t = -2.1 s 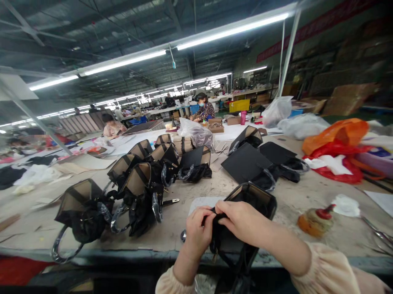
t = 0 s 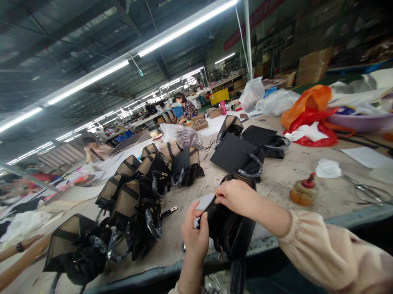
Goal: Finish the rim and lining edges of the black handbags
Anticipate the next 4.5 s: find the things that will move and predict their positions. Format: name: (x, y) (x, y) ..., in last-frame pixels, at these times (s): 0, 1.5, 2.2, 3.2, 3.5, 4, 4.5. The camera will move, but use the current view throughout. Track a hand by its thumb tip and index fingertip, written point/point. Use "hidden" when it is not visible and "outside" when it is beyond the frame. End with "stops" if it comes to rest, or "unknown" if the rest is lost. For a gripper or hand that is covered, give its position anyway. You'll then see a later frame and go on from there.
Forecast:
left hand: (204, 214)/(198, 202) (213, 205)/(213, 199) (212, 201)/(214, 203) (212, 194)/(210, 203) (213, 194)/(210, 203) (213, 194)/(211, 203) (217, 186)/(217, 192)
right hand: (217, 199)/(221, 200) (219, 196)/(219, 196) (222, 192)/(221, 190) (228, 187)/(221, 178) (226, 184)/(224, 183) (226, 184)/(225, 183) (230, 182)/(224, 174)

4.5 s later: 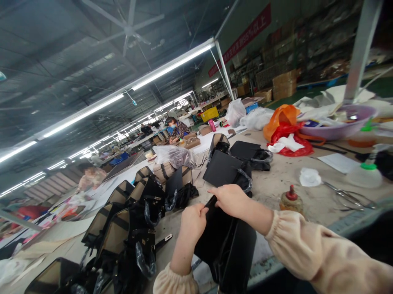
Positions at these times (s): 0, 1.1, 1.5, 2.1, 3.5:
left hand: (206, 209)/(206, 215) (210, 207)/(209, 211) (212, 200)/(212, 205) (213, 201)/(212, 207) (212, 194)/(211, 195)
right hand: (217, 202)/(211, 195) (217, 197)/(219, 197) (222, 196)/(223, 194) (222, 192)/(223, 194) (234, 283)/(230, 282)

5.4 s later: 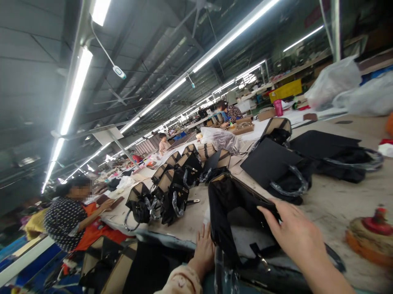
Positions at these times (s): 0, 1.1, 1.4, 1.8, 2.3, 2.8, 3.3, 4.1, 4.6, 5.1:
black handbag: (241, 222) (234, 218) (231, 216) (233, 213) (232, 211) (232, 212) (233, 211) (233, 211) (235, 211) (231, 210)
left hand: (216, 244)/(216, 228) (219, 211)/(220, 233) (224, 235)/(213, 253) (237, 196)/(235, 189) (240, 190)/(236, 194) (241, 195)/(251, 188) (239, 192)/(241, 192) (236, 195)/(235, 191) (228, 195)/(227, 191) (217, 190)/(215, 191)
right hand: (262, 210)/(268, 201) (263, 199)/(265, 197) (259, 195)/(259, 190) (253, 193)/(252, 188) (249, 190)/(249, 190) (249, 190)/(249, 189) (251, 189)/(250, 186) (251, 189)/(252, 189) stops

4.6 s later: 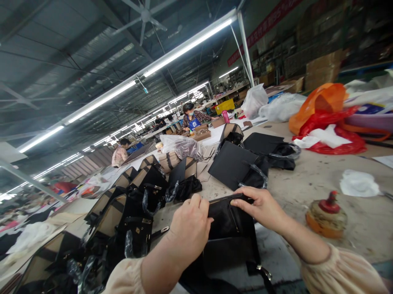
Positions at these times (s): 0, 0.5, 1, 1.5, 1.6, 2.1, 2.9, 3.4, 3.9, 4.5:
left hand: (208, 217)/(206, 212) (192, 214)/(189, 217) (212, 227)/(211, 216) (218, 231)/(220, 236) (218, 231)/(220, 236) (215, 223)/(220, 220) (220, 203)/(217, 208) (221, 216)/(213, 215) (210, 207)/(209, 213) (209, 204)/(204, 214)
right hand: (233, 201)/(233, 201) (231, 201)/(231, 201) (230, 199)/(232, 200) (231, 200)/(230, 200) (231, 200)/(230, 200) (231, 199)/(228, 193) (231, 200)/(229, 199) (231, 200)/(229, 198) (231, 199)/(229, 197) (231, 199)/(230, 200)

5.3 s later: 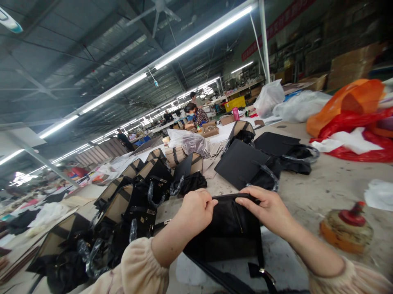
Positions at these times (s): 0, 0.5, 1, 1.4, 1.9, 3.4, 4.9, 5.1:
black handbag: (225, 239) (224, 238) (223, 237) (226, 237) (233, 239) (230, 240) (247, 247) (246, 245)
left hand: (215, 200)/(210, 210) (215, 200)/(212, 209) (216, 204)/(210, 209) (210, 202)/(206, 207) (216, 197)/(211, 202) (207, 197)/(203, 201) (219, 202)/(217, 204) (216, 197)/(213, 202)
right hand: (239, 198)/(238, 200) (234, 202)/(233, 195) (227, 198)/(232, 206) (235, 200)/(240, 205) (242, 198)/(246, 202) (231, 203)/(237, 207) (235, 199)/(241, 208) (235, 197)/(240, 205)

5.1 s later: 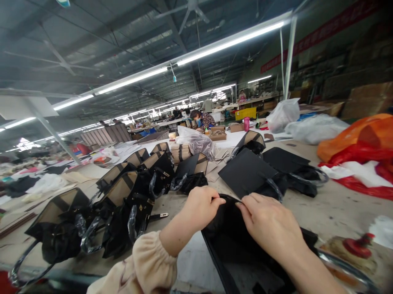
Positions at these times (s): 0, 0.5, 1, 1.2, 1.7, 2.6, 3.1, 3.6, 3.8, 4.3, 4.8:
black handbag: (248, 252) (246, 251) (246, 250) (247, 249) (246, 247) (251, 249) (249, 248) (244, 249) (240, 254) (236, 277) (222, 290)
left hand: (224, 200)/(220, 204) (223, 194)/(218, 200) (223, 195)/(217, 200) (222, 195)/(217, 201) (219, 212)/(212, 190) (217, 199)/(211, 207) (216, 196)/(210, 203) (214, 195)/(210, 198) (211, 195)/(209, 198) (187, 232)/(187, 203) (200, 226)/(204, 214)
right hand: (243, 204)/(247, 212) (240, 204)/(245, 212) (237, 204)/(242, 212) (235, 203)/(239, 212) (232, 198)/(234, 207) (230, 198)/(233, 206) (228, 199)/(233, 207) (226, 197)/(226, 197) (221, 195)/(222, 198) (217, 202)/(219, 204) (230, 212)/(235, 220)

